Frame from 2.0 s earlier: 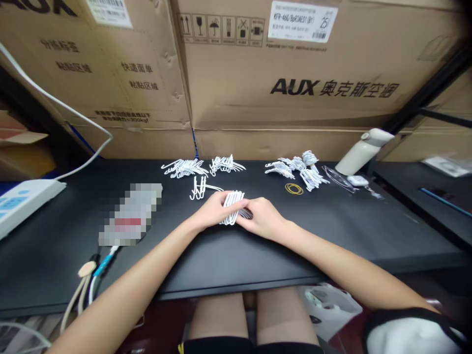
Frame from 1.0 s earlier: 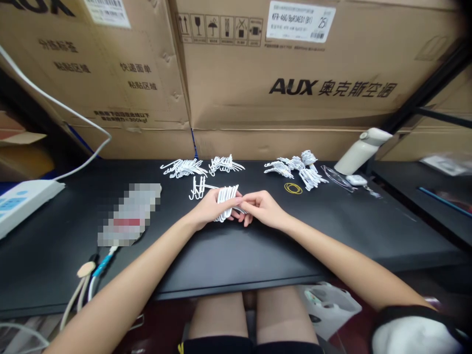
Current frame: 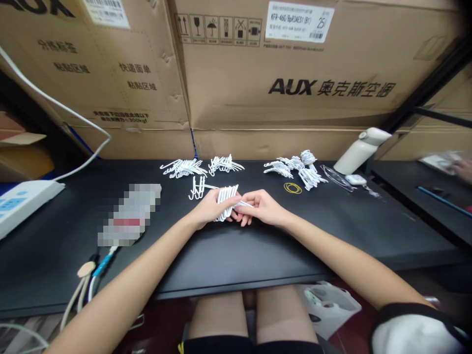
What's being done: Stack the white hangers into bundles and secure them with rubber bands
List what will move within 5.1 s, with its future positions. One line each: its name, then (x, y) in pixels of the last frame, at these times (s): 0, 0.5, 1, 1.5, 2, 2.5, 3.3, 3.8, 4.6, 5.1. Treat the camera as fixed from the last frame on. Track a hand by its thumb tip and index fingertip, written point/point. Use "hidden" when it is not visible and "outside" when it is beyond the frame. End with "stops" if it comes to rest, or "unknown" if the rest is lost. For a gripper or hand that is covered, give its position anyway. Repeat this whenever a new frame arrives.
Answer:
bundle of white hangers: (227, 203) (226, 202) (227, 203) (228, 207) (224, 217) (223, 208) (222, 200) (225, 201) (227, 203) (227, 204)
small white hanger: (204, 186) (204, 186) (204, 186) (204, 186) (202, 186) (245, 177) (241, 189) (236, 196) hidden hidden
left hand: (244, 197)/(241, 201) (242, 195)/(240, 203) (241, 193)/(241, 202) (242, 202)/(239, 208) (242, 214)/(236, 228) (238, 201)/(234, 210) (235, 190)/(234, 197) (237, 190)/(237, 198) (239, 196)/(240, 202) (240, 197)/(240, 201)
right hand: (236, 208)/(237, 215) (238, 202)/(236, 212) (239, 202)/(242, 217) (260, 176)/(259, 191) (213, 188)/(212, 189) (249, 184)/(252, 187) (249, 196)/(249, 198) (244, 202)/(244, 206) (239, 204)/(237, 207) (238, 208)/(239, 210)

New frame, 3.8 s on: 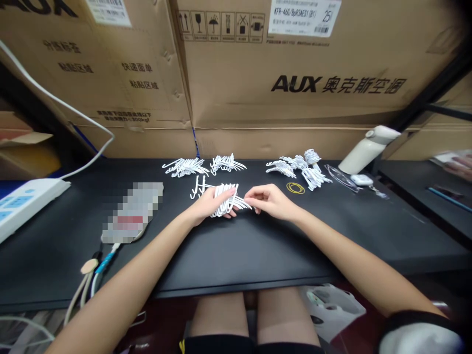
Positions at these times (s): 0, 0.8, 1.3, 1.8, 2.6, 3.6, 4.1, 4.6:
left hand: (238, 189)/(238, 198) (241, 196)/(241, 201) (241, 196)/(241, 201) (242, 197)/(239, 203) (242, 206)/(240, 204) (243, 198)/(241, 207) (240, 192)/(239, 197) (240, 192)/(237, 195)
right hand: (246, 202)/(245, 206) (240, 204)/(238, 207) (239, 208)/(240, 210) (238, 206)/(240, 213) (237, 212)/(245, 219) (238, 207)/(243, 215) (241, 202)/(240, 201) (240, 205)/(241, 200)

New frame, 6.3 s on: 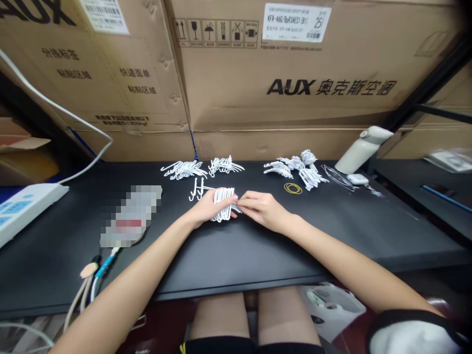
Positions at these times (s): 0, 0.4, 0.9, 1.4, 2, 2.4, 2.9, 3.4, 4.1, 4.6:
small white hanger: (202, 188) (202, 188) (198, 190) (237, 183) (245, 193) (242, 194) (236, 202) (240, 208) hidden hidden
left hand: (238, 197)/(236, 198) (241, 203)/(237, 209) (241, 209)/(235, 214) (238, 202)/(233, 208) (239, 194)/(234, 200) (240, 194)/(235, 201) (239, 195)/(236, 202) (243, 205)/(236, 206) (243, 212)/(241, 206) (242, 219)/(240, 216)
right hand: (241, 209)/(236, 212) (248, 193)/(242, 196) (211, 191)/(210, 190) (245, 187)/(248, 189) (253, 199)/(253, 201) (251, 200)/(250, 202) (246, 207)/(244, 210) (240, 210)/(242, 213) (242, 214)/(239, 217) (234, 191)/(234, 190)

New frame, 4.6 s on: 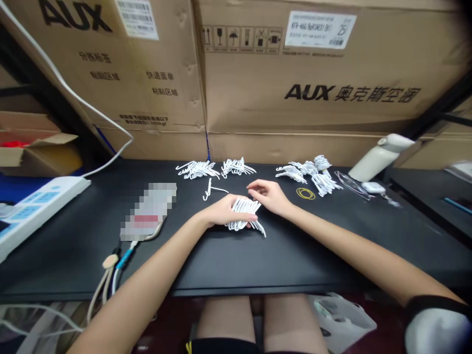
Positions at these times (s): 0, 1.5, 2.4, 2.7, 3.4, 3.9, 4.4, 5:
bundle of white hangers: (243, 213) (241, 201) (240, 201) (241, 201) (245, 205) (247, 209) (251, 214) (251, 213)
small white hanger: (210, 188) (269, 179) (259, 191) (255, 197) (254, 205) hidden hidden hidden
left hand: (258, 220)/(254, 217) (255, 197)/(251, 194) (254, 196)/(251, 193) (254, 197)/(251, 192) (258, 203)/(254, 202) (261, 212)/(256, 206) (264, 220)/(263, 209) (263, 229)/(263, 207)
right hand: (248, 192)/(247, 191) (275, 192)/(276, 192) (271, 198)/(268, 201) (268, 202)/(264, 205) (261, 209)/(256, 210) (258, 214)/(258, 216) (260, 222)/(259, 227) (260, 224)/(262, 225)

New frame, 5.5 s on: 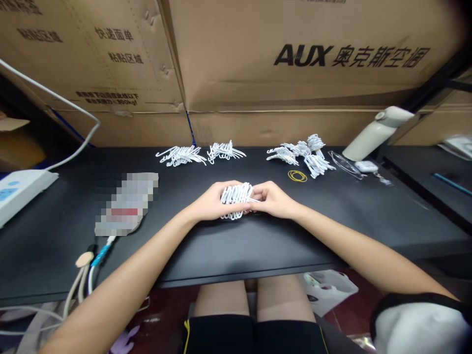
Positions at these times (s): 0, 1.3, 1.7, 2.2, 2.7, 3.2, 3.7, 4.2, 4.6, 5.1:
bundle of white hangers: (236, 201) (235, 201) (235, 203) (233, 196) (233, 198) (232, 200) (227, 190) (237, 185) stops
yellow rubber band: (297, 176) (297, 176) (297, 176) (297, 176) (297, 176) (297, 176) (297, 176) (297, 176) (292, 177) (286, 162)
left hand: (249, 209)/(248, 196) (248, 211)/(247, 194) (249, 212)/(244, 203) (248, 203)/(245, 195) (248, 200)/(248, 199) (246, 203)/(244, 199) (243, 183)/(242, 186) (252, 178)/(251, 179) stops
right hand: (244, 211)/(246, 209) (241, 212)/(249, 215) (242, 218)/(254, 216) (241, 206)/(240, 208) (243, 196)/(247, 211) (242, 203)/(256, 213) (296, 165)/(294, 168) (294, 172)/(284, 167) (294, 170)/(285, 167) (289, 161)/(287, 157)

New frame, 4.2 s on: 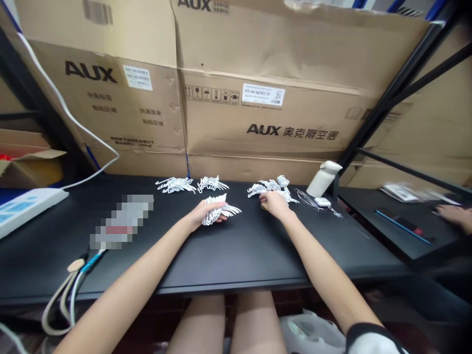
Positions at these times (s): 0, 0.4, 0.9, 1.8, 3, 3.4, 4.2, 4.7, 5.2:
yellow rubber band: (265, 206) (262, 207) (253, 194) (247, 202) (230, 209) (220, 206) (214, 210) (217, 210) (231, 206)
left hand: (227, 204)/(228, 206) (229, 205)/(230, 206) (229, 205)/(229, 205) (227, 203)/(228, 204) (228, 202)/(230, 201) (219, 194)/(219, 195) (211, 193)/(212, 196) (216, 195)/(217, 200) (230, 208)/(232, 212)
right hand: (265, 203)/(259, 199) (265, 202)/(260, 200) (258, 194)/(258, 191) (243, 199)/(250, 203) (224, 218)/(229, 206) (225, 209)/(223, 215) (220, 223)/(215, 225) (225, 212)/(225, 214) (240, 199)/(239, 203)

